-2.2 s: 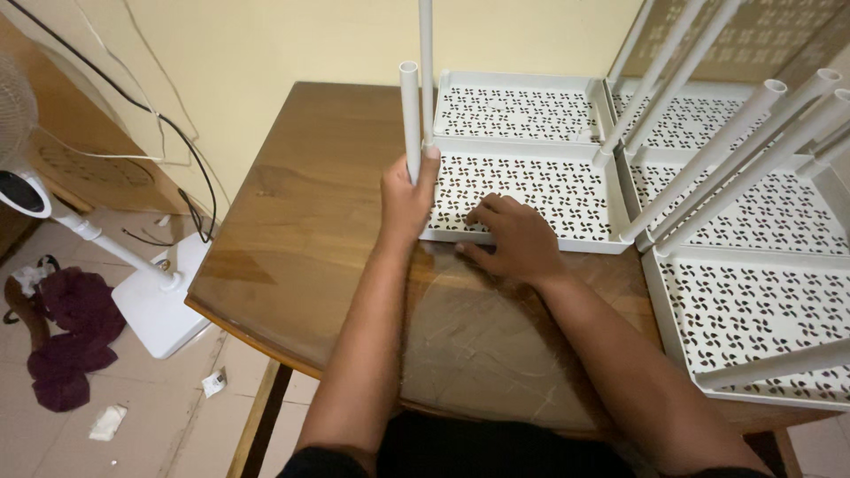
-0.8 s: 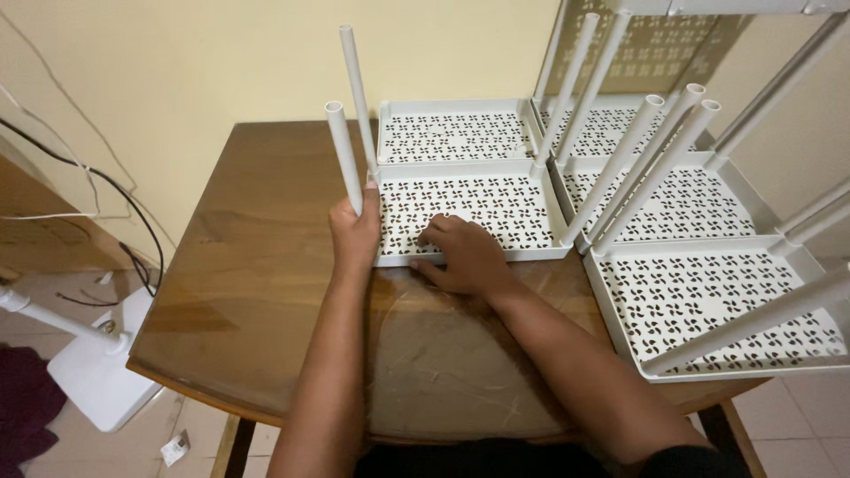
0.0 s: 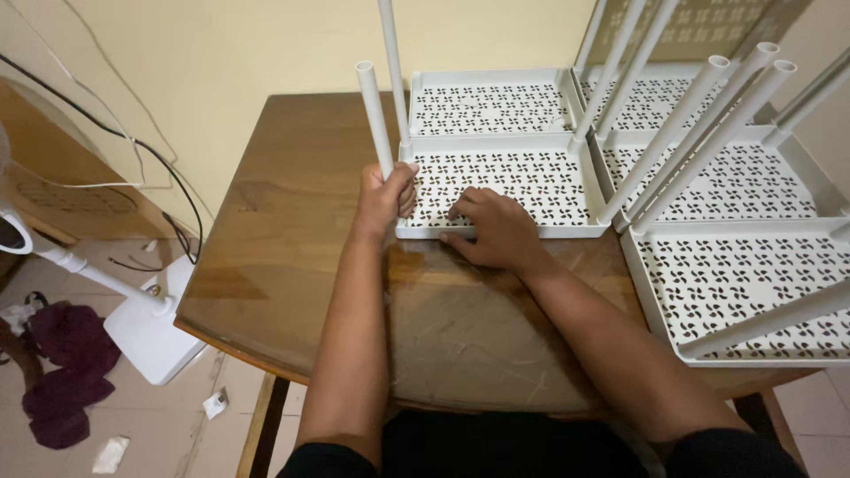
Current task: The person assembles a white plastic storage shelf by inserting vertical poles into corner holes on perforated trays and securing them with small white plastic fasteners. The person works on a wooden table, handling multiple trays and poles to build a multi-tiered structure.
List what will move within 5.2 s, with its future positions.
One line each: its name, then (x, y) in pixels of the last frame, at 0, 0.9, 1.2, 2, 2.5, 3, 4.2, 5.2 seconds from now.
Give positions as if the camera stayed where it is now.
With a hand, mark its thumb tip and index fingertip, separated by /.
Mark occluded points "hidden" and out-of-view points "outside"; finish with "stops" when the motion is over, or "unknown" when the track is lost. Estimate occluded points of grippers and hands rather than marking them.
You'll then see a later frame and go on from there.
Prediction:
left hand: (413, 168)/(400, 193) (402, 134)/(411, 171) (404, 140)/(413, 167) (409, 148)/(403, 176) (399, 144)/(398, 153) (401, 137)/(411, 173) (400, 145)/(409, 182) (395, 145)/(407, 180)

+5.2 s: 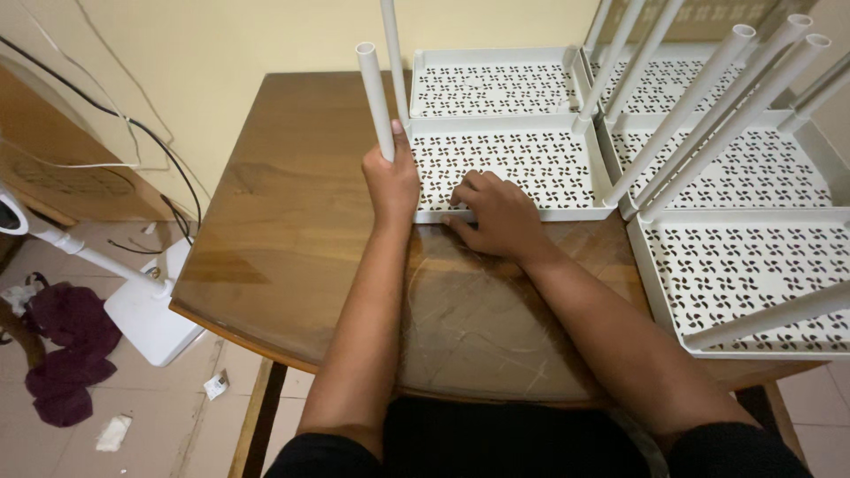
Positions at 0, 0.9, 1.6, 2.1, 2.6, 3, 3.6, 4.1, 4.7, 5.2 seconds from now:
white perforated tray with upright poles: (502, 169) (502, 169) (496, 170) (476, 180) (463, 183) (424, 184) (421, 184) (396, 182) (373, 184) (350, 183)
white plastic pole: (384, 133) (136, 146) stops
left hand: (398, 122)/(410, 159) (408, 154)/(371, 137) (489, 205)/(487, 195) (466, 207)/(460, 204) (467, 203)/(462, 199) (448, 196)/(427, 194) (473, 198)/(455, 193) (474, 199)/(456, 197) (463, 177)/(453, 170) (525, 210)/(518, 206)
right hand: (444, 222)/(458, 208) (449, 223)/(461, 206) (490, 195)/(497, 189) (474, 201)/(479, 203) (472, 193)/(480, 193) (498, 169)/(500, 185) (558, 154)/(534, 153) (516, 165)/(503, 168) (486, 185)/(485, 183) (462, 213)/(462, 197)

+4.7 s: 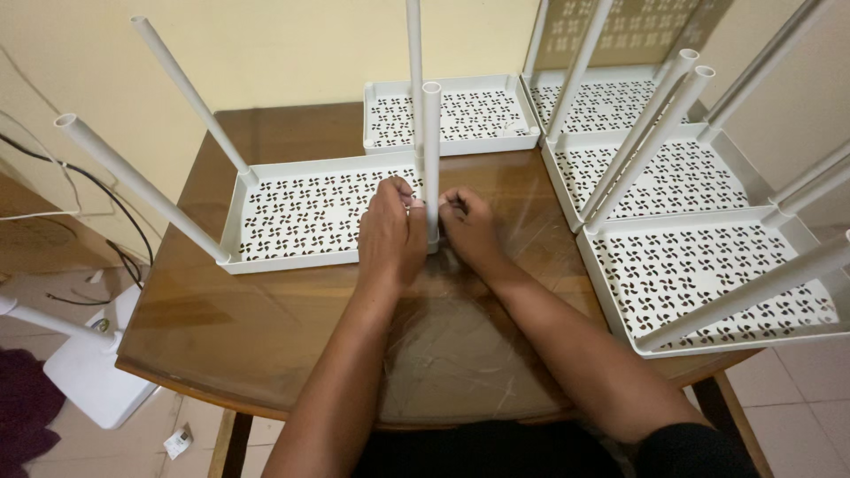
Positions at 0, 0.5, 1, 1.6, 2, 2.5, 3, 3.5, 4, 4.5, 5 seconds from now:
white perforated tray with upright poles: (331, 211) (307, 211) (266, 205) stops
small white plastic hook: hidden hidden hidden hidden hidden hidden hidden hidden (397, 136) (399, 120) (415, 130)
small white plastic hook: hidden hidden hidden (428, 103) (428, 103) (450, 104) hidden hidden hidden hidden hidden
left hand: (416, 200)/(407, 194) (477, 229)/(470, 225) (456, 211)/(438, 182) (435, 208)/(422, 190) (464, 189)/(455, 181) (454, 199)/(449, 182) (452, 200)/(448, 184) (451, 205)/(450, 179) (452, 205)/(449, 179) (451, 207)/(448, 177) (471, 222)/(462, 214)
right hand: (442, 205)/(441, 204) (419, 234)/(419, 219) (451, 190)/(442, 190) (475, 123)/(465, 129) (432, 106)/(429, 90) (456, 112)/(448, 103) (452, 126)/(469, 122) (412, 147)/(430, 143) (401, 145)/(405, 135) (387, 125)/(393, 119) (419, 135)/(423, 131)

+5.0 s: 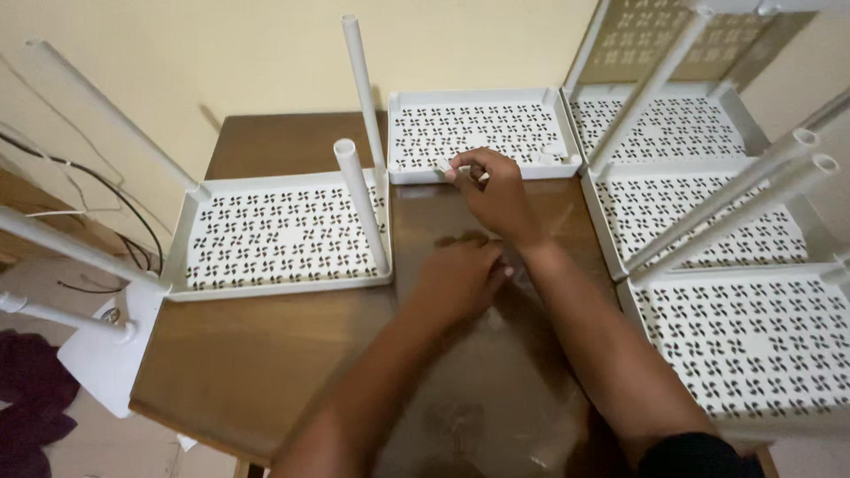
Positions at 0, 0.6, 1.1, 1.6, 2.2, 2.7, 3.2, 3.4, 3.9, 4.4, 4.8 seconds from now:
white perforated tray with upright poles: (283, 235) (278, 225) (339, 246) (414, 245) (420, 244) (447, 239) (454, 234) (454, 232) (454, 234) stops
small white plastic hook: (445, 169) (453, 228) (512, 276) (507, 330) (404, 311) (400, 317) (404, 328) (400, 324) (399, 329) (395, 323) (394, 333)
small white plastic hook: hidden (486, 221) (526, 254) hidden hidden hidden hidden hidden hidden hidden (496, 252)
left hand: (504, 273)/(494, 262) (384, 259)/(355, 243) (423, 310)/(435, 287) (495, 263)/(497, 248) (401, 269)/(405, 258) (393, 284)/(398, 276) (393, 288)/(399, 279) (389, 283)/(398, 279) (388, 284)/(393, 281) (397, 293)/(394, 289) (411, 296)/(418, 277)
right hand: (448, 174)/(453, 169) (449, 212)/(453, 212) (501, 243)/(507, 241) (481, 278)/(492, 265) (443, 317)/(444, 289) (479, 293)/(492, 285) (485, 287)/(502, 285) (485, 287)/(499, 283) (483, 288)/(503, 282) (484, 288)/(500, 282) (498, 257)/(467, 249)

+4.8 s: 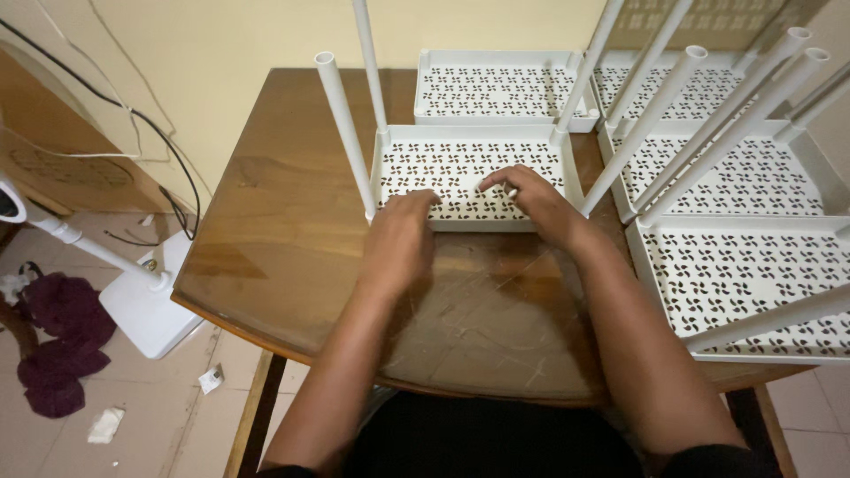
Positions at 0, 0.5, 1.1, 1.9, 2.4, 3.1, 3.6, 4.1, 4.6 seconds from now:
white perforated tray with upright poles: (473, 178) (471, 180) (455, 178) stops
small white plastic hook: (511, 193) (540, 165) (521, 186) (510, 191) (521, 212) (521, 222) (516, 229) stops
left hand: (427, 223)/(434, 205) (501, 231)/(509, 218) (486, 219)/(486, 193) (500, 215)/(491, 195) (497, 245)/(496, 217) (488, 238)/(497, 220) (490, 239)/(498, 219) (515, 240)/(526, 215) (515, 232)/(523, 217)
right hand: (513, 197)/(484, 188) (517, 177)/(508, 156) (503, 201)/(508, 188) (509, 191)/(506, 178) (523, 214)/(510, 203) (527, 217)/(516, 211) (527, 227)/(513, 210) (564, 174)/(544, 177) (553, 183)/(535, 184)

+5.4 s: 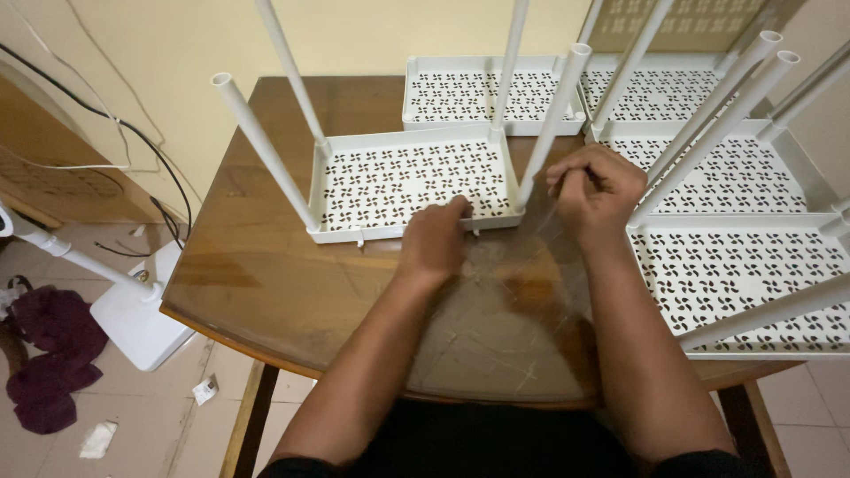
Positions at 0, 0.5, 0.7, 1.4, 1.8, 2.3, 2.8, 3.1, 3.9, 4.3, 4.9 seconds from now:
white perforated tray with upright poles: (414, 185) (405, 181) (402, 182) (367, 183) (342, 180) (321, 179) (287, 176) (289, 165) (297, 148) stops
left hand: (461, 227)/(467, 215) (457, 222)/(456, 216) (455, 223)/(455, 215) (453, 232)/(446, 217) (441, 217)/(435, 203) (428, 218)/(400, 195) (398, 213)/(366, 186) (387, 203)/(361, 170) (391, 184)/(352, 144) (466, 214)/(468, 188) (461, 235)/(462, 200)
right hand: (581, 161)/(556, 172) (527, 179)/(509, 178) (523, 177)/(507, 175) (491, 192)/(473, 196) (467, 200)/(454, 197) (467, 207)/(454, 208) (466, 210)/(455, 208) (468, 208)/(455, 210) (468, 210)/(455, 210) (469, 213)/(455, 194) (483, 154)/(487, 132)

